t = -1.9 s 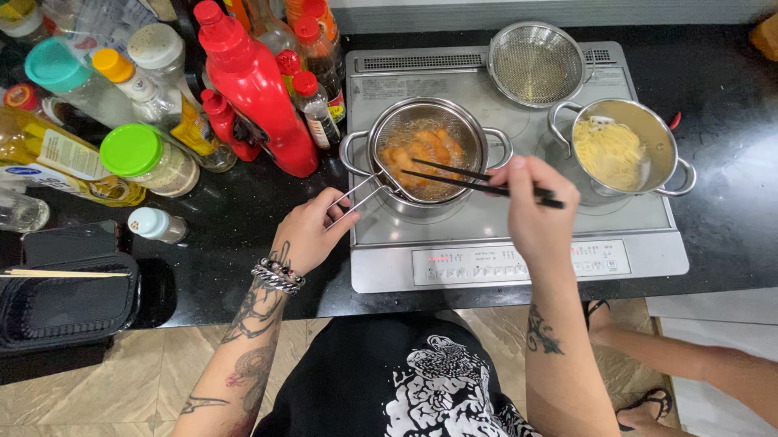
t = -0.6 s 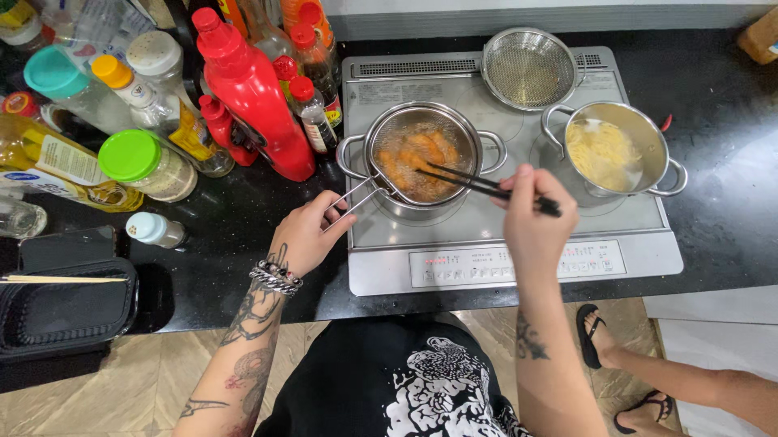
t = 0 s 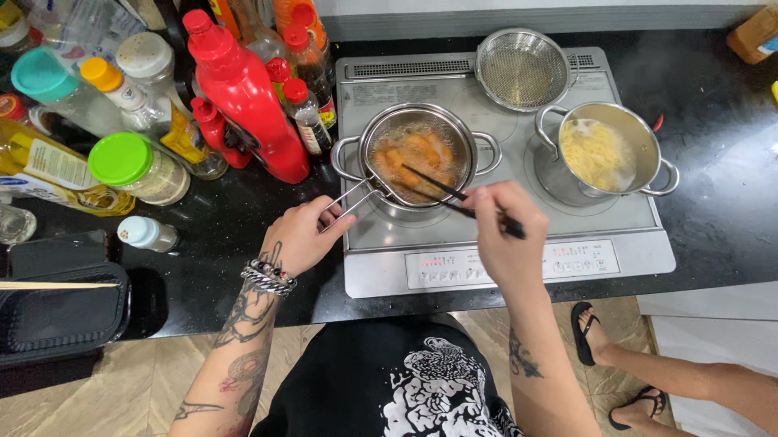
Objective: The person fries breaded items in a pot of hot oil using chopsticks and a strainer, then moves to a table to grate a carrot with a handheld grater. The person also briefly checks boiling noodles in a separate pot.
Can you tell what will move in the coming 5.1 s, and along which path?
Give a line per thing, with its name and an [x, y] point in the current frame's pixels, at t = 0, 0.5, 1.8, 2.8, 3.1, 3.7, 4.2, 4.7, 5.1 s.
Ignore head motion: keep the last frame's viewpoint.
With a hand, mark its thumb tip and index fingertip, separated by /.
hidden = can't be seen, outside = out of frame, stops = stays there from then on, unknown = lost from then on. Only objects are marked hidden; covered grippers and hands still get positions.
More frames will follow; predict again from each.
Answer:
black chopsticks: [462, 203] [527, 201] [488, 166] [482, 186] [494, 185] [486, 184] [493, 177] [483, 148] [492, 150]
left hand: [353, 219]/[335, 220] [371, 239]/[350, 247] [373, 242]/[352, 251] [374, 239]/[352, 249] [377, 237]/[354, 249] [380, 237]/[356, 247] [347, 225]/[320, 220] [314, 205]/[291, 194] [325, 223]/[301, 214]
right hand: [481, 190]/[474, 200] [553, 189]/[535, 202] [485, 147]/[489, 156] [476, 180]/[482, 181] [488, 193]/[492, 188] [493, 177]/[493, 179] [498, 172]/[499, 174] [492, 146]/[490, 144] [495, 149]/[496, 147]

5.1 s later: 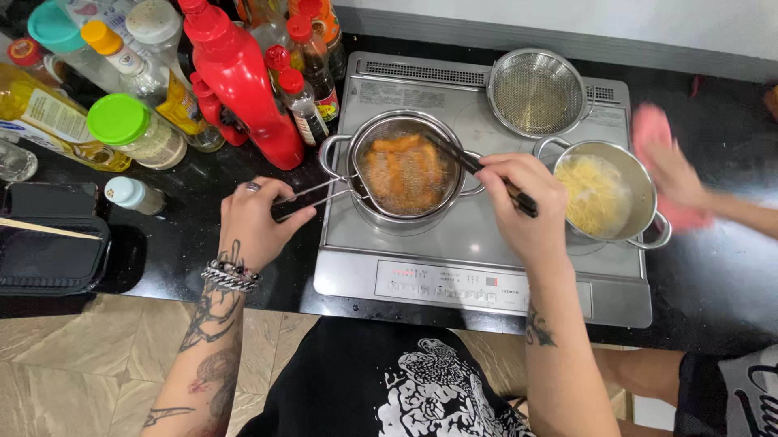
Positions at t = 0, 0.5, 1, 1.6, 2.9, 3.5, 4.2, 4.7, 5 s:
black chopsticks: [481, 172] [442, 175] [448, 177] [423, 171] [462, 191] [488, 219] [484, 227] [489, 257] [481, 258]
left hand: [310, 212]/[289, 199] [350, 243]/[345, 234] [369, 245]/[358, 246] [350, 229]/[323, 232] [310, 204]/[289, 188] [296, 213]/[263, 200] [267, 223]/[253, 191] [258, 187]/[257, 158] [297, 192]/[304, 153]
right hand: [485, 172]/[486, 170] [454, 168]/[448, 172] [451, 172]/[450, 169] [429, 172]/[427, 170] [476, 195]/[468, 195] [523, 218]/[504, 223] [514, 227]/[497, 232] [531, 266]/[511, 269] [519, 270]/[501, 271]

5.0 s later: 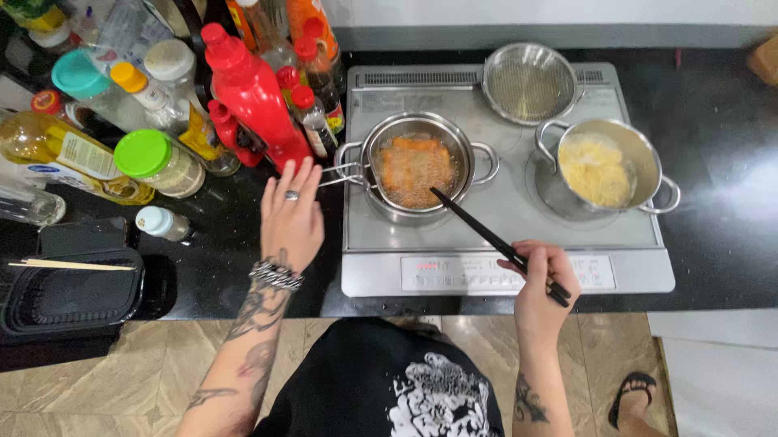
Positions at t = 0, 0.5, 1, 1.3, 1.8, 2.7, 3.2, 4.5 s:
black chopsticks: [500, 245] [495, 244] [506, 242] [520, 232] [531, 234] [522, 227] [502, 192] [521, 179]
left hand: [312, 206]/[316, 167] [336, 211]/[326, 167] [357, 237]/[328, 223] [385, 231]/[394, 252] [394, 260]/[388, 272] [393, 259]/[386, 268] [392, 249]/[386, 247] [348, 209]/[328, 198]
right hand: [538, 252]/[521, 255] [532, 243]/[517, 248] [550, 243]/[532, 250] [575, 235]/[558, 242] [598, 251]/[577, 254] [561, 231]/[530, 239] [512, 173]/[504, 182] [535, 145]/[520, 169]

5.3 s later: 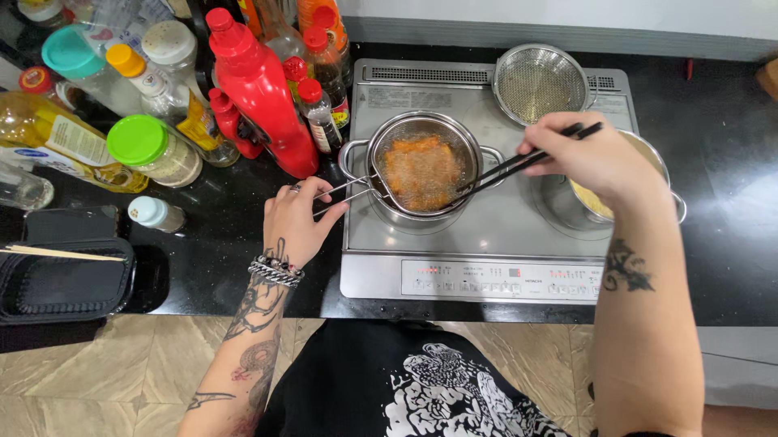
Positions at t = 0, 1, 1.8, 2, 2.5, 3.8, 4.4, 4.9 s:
black chopsticks: [525, 161] [494, 176] [482, 192] [501, 182] [467, 176] [496, 217] [496, 211] [485, 198]
right hand: [530, 131]/[522, 148] [529, 149]/[513, 165] [499, 173]/[492, 178] [525, 152]/[514, 160] [451, 163]/[455, 170] [521, 214]/[512, 221] [517, 204]/[512, 213] [489, 182]/[493, 189]

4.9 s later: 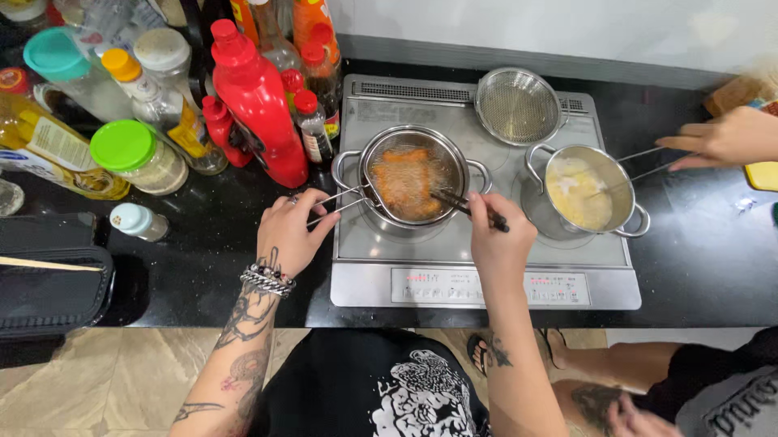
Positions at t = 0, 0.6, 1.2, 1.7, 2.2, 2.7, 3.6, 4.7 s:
black chopsticks: [469, 208] [473, 201] [441, 218] [481, 187] [482, 180] [489, 206] [488, 209] [484, 216]
left hand: [336, 216]/[324, 201] [340, 218]/[328, 202] [341, 219]/[330, 204] [335, 218]/[323, 203] [336, 218]/[326, 202] [339, 218]/[328, 203] [349, 238]/[332, 225] [334, 216]/[320, 201]
right hand: [474, 193]/[477, 199] [459, 202]/[468, 199] [440, 249]/[437, 238] [503, 172]/[489, 184] [504, 163]/[492, 175] [516, 200]/[506, 204] [509, 188]/[494, 206] [504, 206]/[494, 214]

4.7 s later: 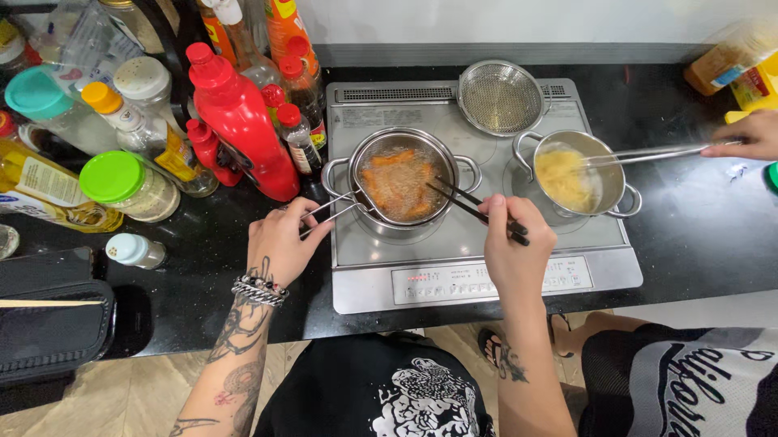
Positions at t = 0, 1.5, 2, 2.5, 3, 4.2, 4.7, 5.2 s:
black chopsticks: [479, 210] [505, 231] [493, 221] [516, 194] [456, 183] hidden hidden hidden
left hand: [330, 225]/[315, 212] [368, 270]/[354, 282] [351, 259]/[334, 256] [301, 224]/[278, 196] [292, 239]/[277, 199] [487, 362]/[498, 363] outside outside
right hand: [498, 199]/[488, 207] [565, 242]/[534, 245] [547, 230]/[515, 230] [537, 210]/[528, 210] [452, 226]/[456, 213] outside outside outside

